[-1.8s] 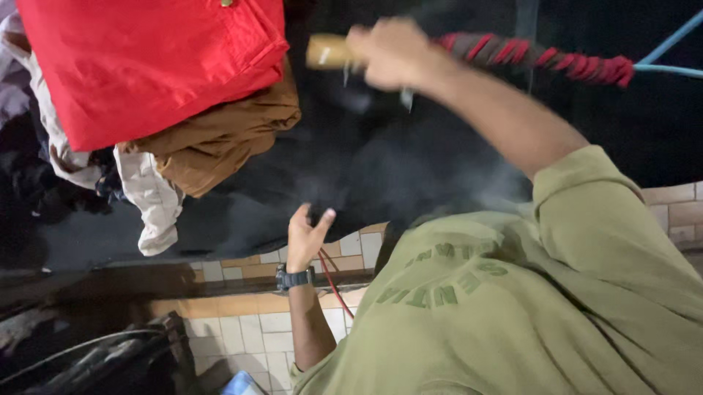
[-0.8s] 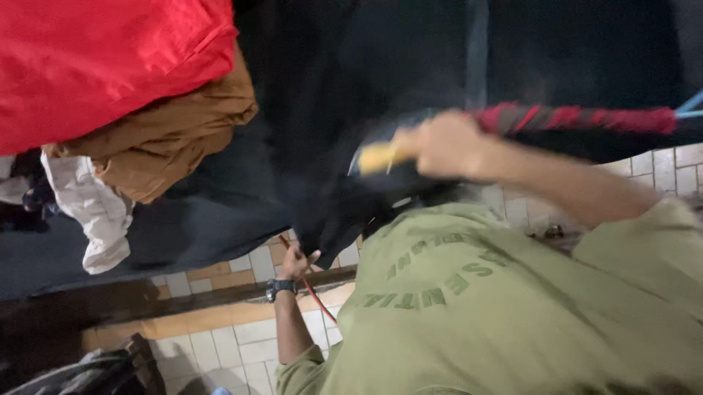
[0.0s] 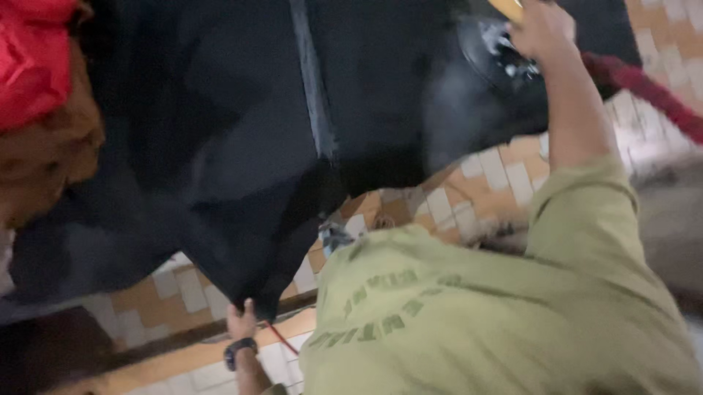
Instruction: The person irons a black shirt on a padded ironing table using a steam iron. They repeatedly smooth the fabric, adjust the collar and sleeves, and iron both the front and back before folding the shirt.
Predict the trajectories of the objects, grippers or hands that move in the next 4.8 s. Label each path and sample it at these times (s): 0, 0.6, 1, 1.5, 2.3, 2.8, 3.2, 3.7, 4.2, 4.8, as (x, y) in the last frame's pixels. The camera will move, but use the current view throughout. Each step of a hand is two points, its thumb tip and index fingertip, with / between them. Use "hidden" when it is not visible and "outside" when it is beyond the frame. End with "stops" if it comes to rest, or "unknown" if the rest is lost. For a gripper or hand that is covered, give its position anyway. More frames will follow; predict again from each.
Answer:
steam iron with wooden handle: (505, 44) (544, 27) stops
black collared shirt: (313, 126) (320, 130) (319, 133) (323, 144) (337, 147) (331, 150) (338, 189) (305, 41) (308, 27) (310, 56)
left hand: (252, 290)/(244, 295) (249, 286)/(238, 288) (255, 284)/(246, 282) (264, 286)/(256, 276) (304, 295)/(299, 289) (296, 277)/(288, 271) (133, 254)/(134, 230) outside (131, 117)/(119, 115) (131, 162)/(138, 165)
right hand: (501, 28)/(521, 6) (487, 115)/(491, 117) (459, 147)/(463, 146) (427, 219)/(437, 213) (424, 270)/(429, 266) (420, 239)/(426, 235) (545, 132)/(549, 110) outside (520, 54)/(523, 60) (512, 82)/(516, 87)

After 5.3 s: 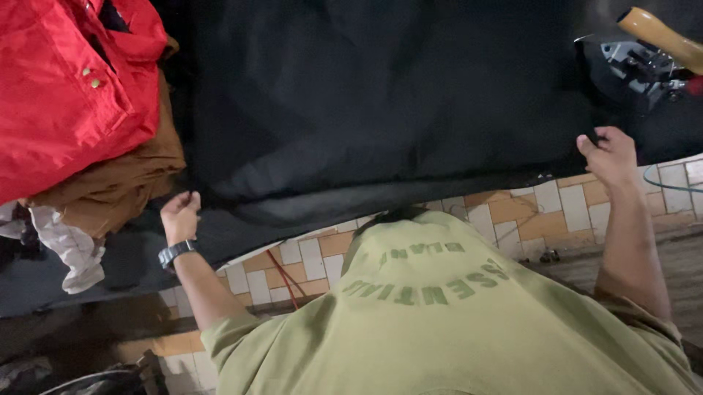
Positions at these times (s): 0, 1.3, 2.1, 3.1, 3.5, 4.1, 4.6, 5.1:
steam iron with wooden handle: (637, 66) (637, 66) (637, 66) (637, 66) (637, 66) (637, 66) (637, 66) (671, 23)
black collared shirt: (384, 88) (398, 109) (398, 88) (387, 88) (391, 85) (391, 81) (384, 87) (373, 97)
left hand: (197, 191)/(196, 191) (216, 232)/(211, 227) (202, 59)/(190, 75) (184, 26)/(180, 45) (214, 76)/(180, 65) (214, 218)/(209, 224) (220, 212)/(211, 217) (219, 213)/(208, 220)
right hand: (580, 140)/(592, 134) (666, 93)/(678, 78) outside outside outside (611, 134)/(613, 141) (602, 142)/(612, 140) (695, 32)/outside

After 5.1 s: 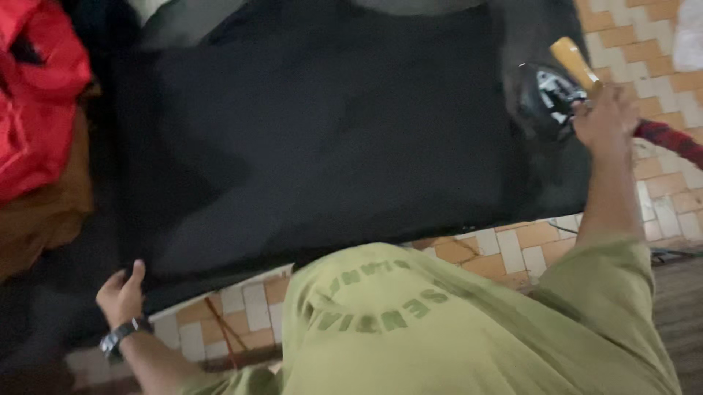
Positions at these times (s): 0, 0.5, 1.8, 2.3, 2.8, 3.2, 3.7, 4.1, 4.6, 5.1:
steam iron with wooden handle: (558, 99) (534, 72) (476, 160) (462, 26) (482, 213) (438, 201) (413, 91) (391, 34) (376, 160) (378, 165)
black collared shirt: (319, 143) (301, 143) hidden (291, 152) (303, 152) (296, 153) (317, 140) (296, 139) (301, 153) (318, 145)
right hand: (577, 107)/(609, 90) (548, 76)/(568, 66) (488, 159)/(493, 149) (468, 9)/outside (508, 212)/(500, 206) (461, 204)/(454, 192) (424, 84)/(430, 74) (396, 18)/(404, 3) (391, 157)/(390, 147) (388, 164)/(401, 156)

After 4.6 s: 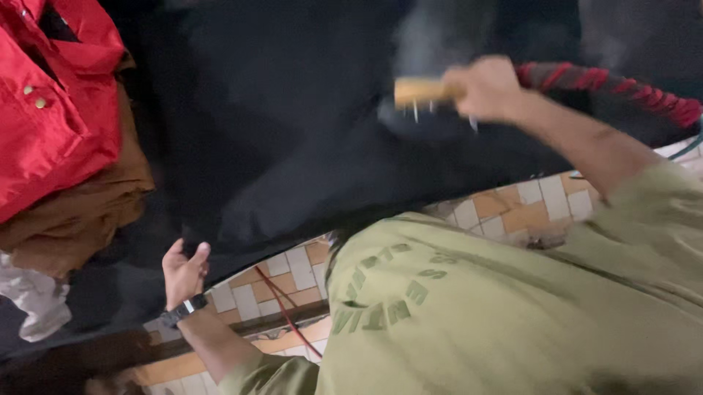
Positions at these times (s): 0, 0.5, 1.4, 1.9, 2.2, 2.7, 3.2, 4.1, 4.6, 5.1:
steam iron with wooden handle: (434, 106) (442, 111) (424, 120) outside outside (191, 33) (224, 118) (227, 171) (222, 99) (253, 73)
black collared shirt: (341, 110) (354, 99) (359, 98) (368, 105) (366, 108) (324, 110) (328, 128) (326, 162) (324, 133) (329, 141)
left hand: (203, 244)/(196, 247) (227, 244)/(217, 240) (175, 55)/(172, 66) (164, 44)/(151, 58) (153, 31)/(152, 48) (219, 184)/(198, 181) (231, 248)/(222, 236) (213, 253)/(201, 229) (226, 242)/(222, 243) (233, 253)/(231, 267)
right hand: (451, 102)/(450, 91) (451, 109)/(465, 99) (447, 121)/(443, 110) outside outside (185, 30)/(184, 9) (223, 119)/(221, 102) (226, 170)/(218, 157) (226, 88)/(206, 73) (245, 69)/(239, 54)

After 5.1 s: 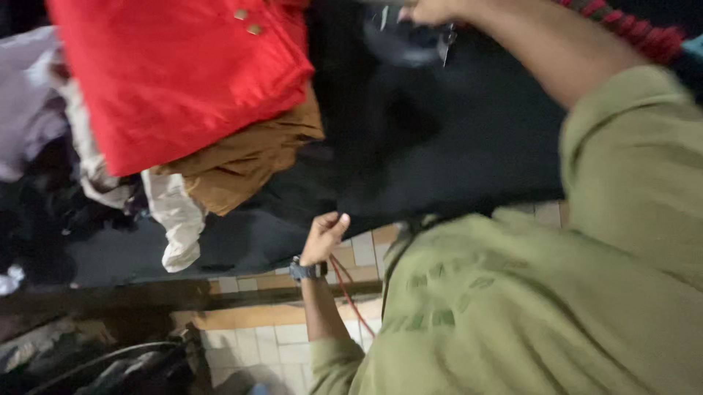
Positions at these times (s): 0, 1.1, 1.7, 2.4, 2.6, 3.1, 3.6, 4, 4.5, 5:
steam iron with wooden handle: (409, 31) (505, 47) (547, 97) (591, 149) (541, 163) (392, 178) (656, 135) outside (613, 189) outside
black collared shirt: (472, 115) (497, 105) (493, 104) (478, 112) (474, 108) (539, 60) (519, 67) (530, 94) (518, 80) (549, 74)
left hand: (347, 218)/(342, 232) (353, 221)/(353, 225) (342, 208)/(335, 222) (329, 209)/(326, 220) (332, 208)/(331, 220) (327, 199)/(329, 213) (320, 197)/(327, 213) (310, 199)/(317, 219) (310, 192)/(310, 215) (315, 186)/(317, 209)
right hand: (405, 26)/(398, 9) (528, 45)/(530, 28) unknown

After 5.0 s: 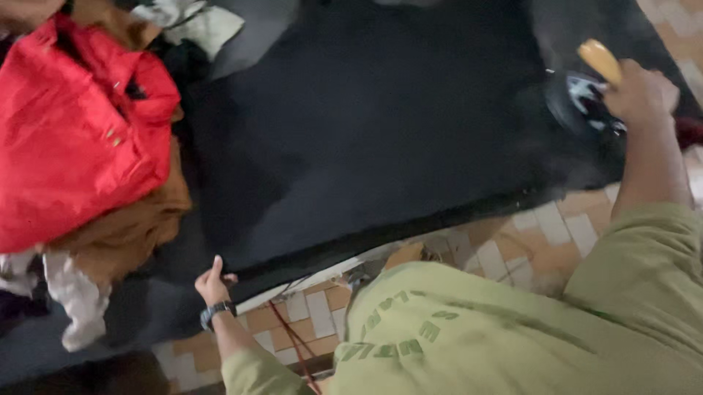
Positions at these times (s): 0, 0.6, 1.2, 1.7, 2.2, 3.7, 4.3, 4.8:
steam iron with wooden handle: (588, 99) (594, 55) stops
black collared shirt: (368, 137) (446, 142) (446, 142) (446, 142) (446, 142) (446, 142) (375, 114) (391, 110)
left hand: (216, 252)/(220, 272) (336, 195)/(315, 183) (397, 220)/(420, 196) (404, 225)/(423, 202) (425, 255)/(438, 229) (186, 87)/(173, 91) (216, 254)/(225, 267) (168, 259)/(142, 260)
right hand: (598, 89)/(619, 72) (456, 271)/(476, 257) outside unknown

